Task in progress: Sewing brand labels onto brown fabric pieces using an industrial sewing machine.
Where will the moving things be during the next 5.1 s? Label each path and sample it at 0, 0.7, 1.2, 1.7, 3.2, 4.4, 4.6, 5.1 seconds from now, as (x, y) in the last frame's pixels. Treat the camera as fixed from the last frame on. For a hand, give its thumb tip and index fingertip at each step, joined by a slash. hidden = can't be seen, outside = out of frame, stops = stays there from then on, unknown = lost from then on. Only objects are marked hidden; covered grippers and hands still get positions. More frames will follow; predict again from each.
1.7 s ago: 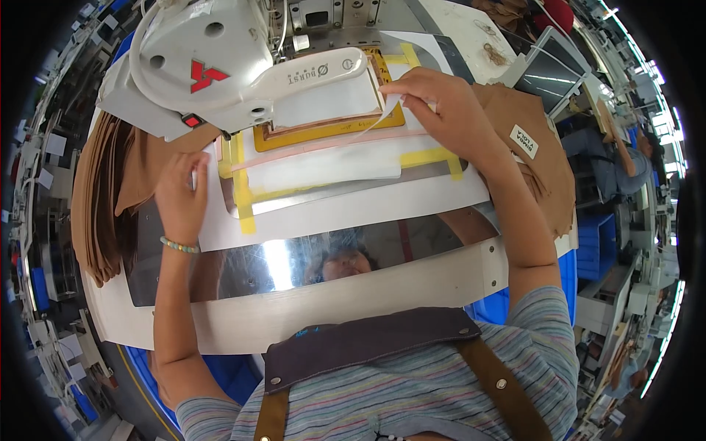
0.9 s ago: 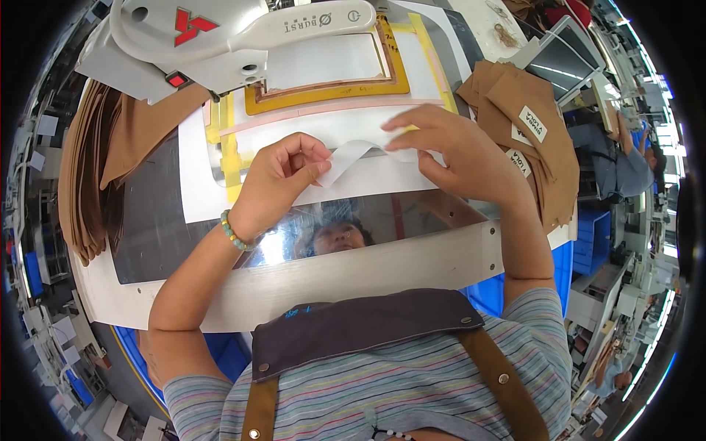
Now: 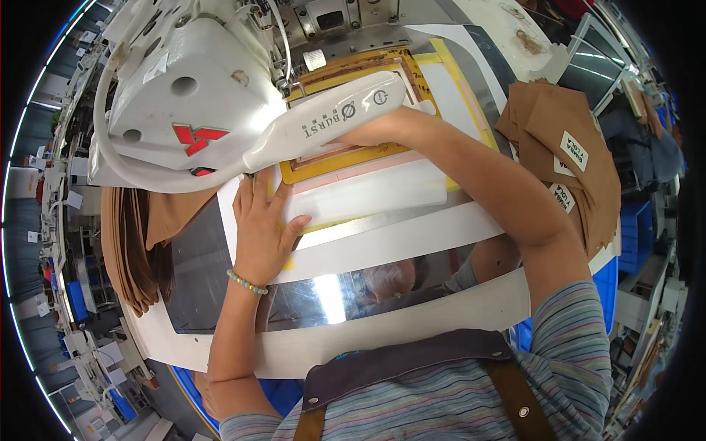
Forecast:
translucent white strip: (381, 119) (362, 127) (358, 125) (356, 124) (367, 122) hidden hidden hidden
large brown fabric panel: (174, 209) (174, 209) (174, 209) (174, 209) (183, 196) (271, 179) (340, 137) (369, 125)
right hand: (322, 135)/(323, 136) (408, 112)/(405, 108) (417, 116)/(410, 114) (416, 102)/(416, 105) (311, 185)/(294, 173) (401, 174)/(395, 170) (463, 146)/(460, 144) (473, 155)/(474, 128)

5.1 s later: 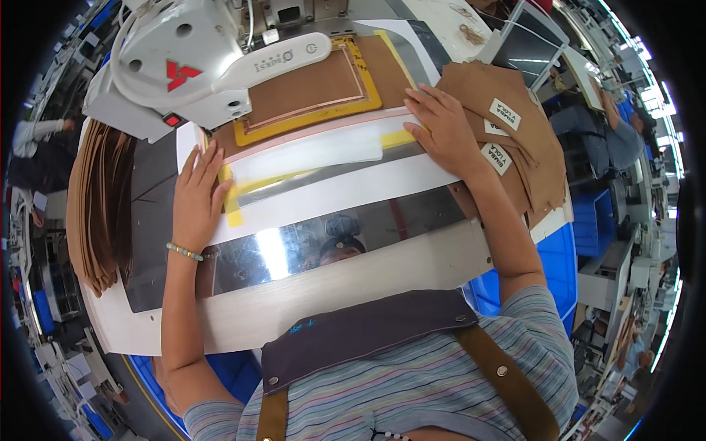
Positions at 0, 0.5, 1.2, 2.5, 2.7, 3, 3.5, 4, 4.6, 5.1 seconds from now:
large brown fabric panel: (312, 96) (308, 94) (298, 100) (321, 95) stops
small brown fabric piece with brand label: (507, 112) (507, 112) (507, 112) (480, 80) (329, 66) (292, 95) (289, 100) (300, 90) stops
left hand: (224, 181)/(218, 149) (223, 179)/(218, 147) (226, 181)/(217, 153) (196, 185)/(188, 150) (197, 157)/(194, 132) (215, 138)/(215, 129) (237, 120)/(250, 97) (235, 115)/(248, 90) (217, 127)/(223, 107) (212, 96)/(219, 84)
right hand: (409, 125)/(410, 103) (414, 125)/(411, 106) (415, 126)/(411, 106) (475, 74)/(481, 73) (346, 62)/(343, 56) (297, 90)/(287, 92) (283, 94)/(279, 93) (272, 124)/(256, 128) (271, 129)/(253, 134) (267, 122)/(250, 129)

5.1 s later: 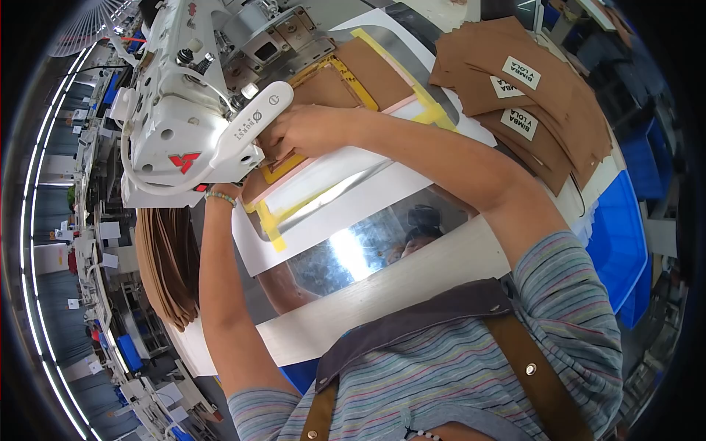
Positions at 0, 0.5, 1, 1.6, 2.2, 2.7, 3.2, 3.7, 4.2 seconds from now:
large brown fabric panel: (325, 110) (325, 110) (325, 110) (336, 159) (338, 158) (326, 162) (307, 175) (289, 191) (268, 204)
small brown fabric piece with brand label: (311, 110) (314, 115) (321, 143) (332, 160) (333, 160) (328, 163) (309, 175) (288, 188) (267, 201)
left hand: (239, 142)/(242, 129) (250, 162)/(248, 145) (248, 180)/(245, 169) (268, 208)/(269, 196) (306, 204)/(303, 172) (315, 195)/(310, 167) (323, 192)/(318, 164) (318, 194)/(313, 166) (300, 191)/(297, 169)
right hand: (294, 152)/(281, 163) (291, 140)/(280, 144) (296, 148)/(281, 153) (337, 152)/(322, 150) (392, 130)/(366, 117) (388, 130)/(361, 118) (363, 141)/(345, 133) (338, 155)/(326, 148) (315, 172)/(301, 162)

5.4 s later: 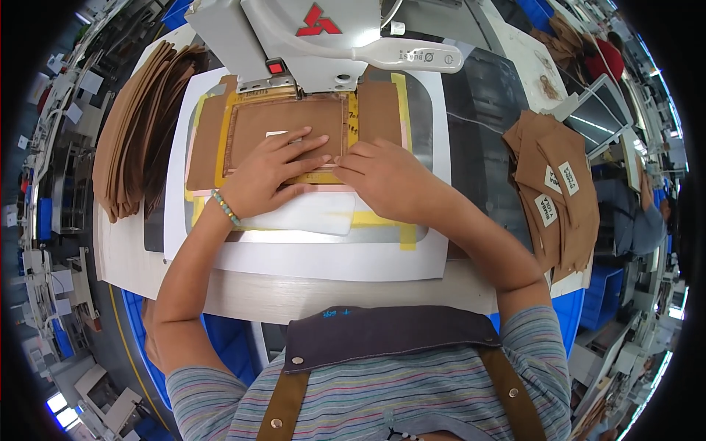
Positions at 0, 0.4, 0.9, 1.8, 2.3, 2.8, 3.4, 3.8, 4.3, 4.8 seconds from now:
large brown fabric panel: (290, 135) (289, 128) (290, 111) (274, 95) (299, 88) (345, 81) (397, 94) (158, 179) (165, 348) (172, 332)
small brown fabric piece with brand label: (287, 132) (286, 125) (287, 108) (267, 96) (292, 88) (343, 85) (394, 91) (160, 183) (165, 350) (173, 339)
translucent white strip: hidden hidden hidden hidden hidden hidden (371, 146) (364, 138) (374, 132) (374, 131)
left hand: (308, 189)/(326, 158) (311, 179)/(328, 149) (316, 150)/(330, 124) (244, 103)/(245, 89) (241, 92)/(232, 78) (292, 86)/(277, 80) (306, 96)/(300, 93) (139, 168)/(138, 177) (160, 390)/(150, 387) (184, 333)/(167, 330)
right hand: (357, 186)/(337, 174) (357, 179)/(337, 163) (374, 144)/(366, 129) (376, 152)/(361, 142) (348, 147)/(325, 134) (364, 142)/(358, 122) (386, 165)/(390, 145) (409, 140)/(412, 139) (414, 131)/(411, 123) (421, 128)/(421, 122)

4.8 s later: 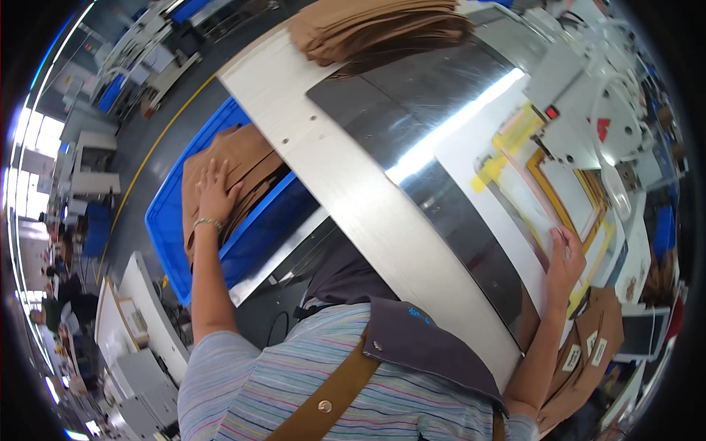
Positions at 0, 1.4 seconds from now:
large brown fabric panel: (229, 171) (264, 165)
small brown fabric piece with brand label: (224, 176) (255, 173)
translucent white strip: (532, 204) (535, 169)
left hand: (233, 183)/(222, 166) (496, 187)/(510, 159)
right hand: (559, 232)/(559, 228) (534, 181)/(541, 188)

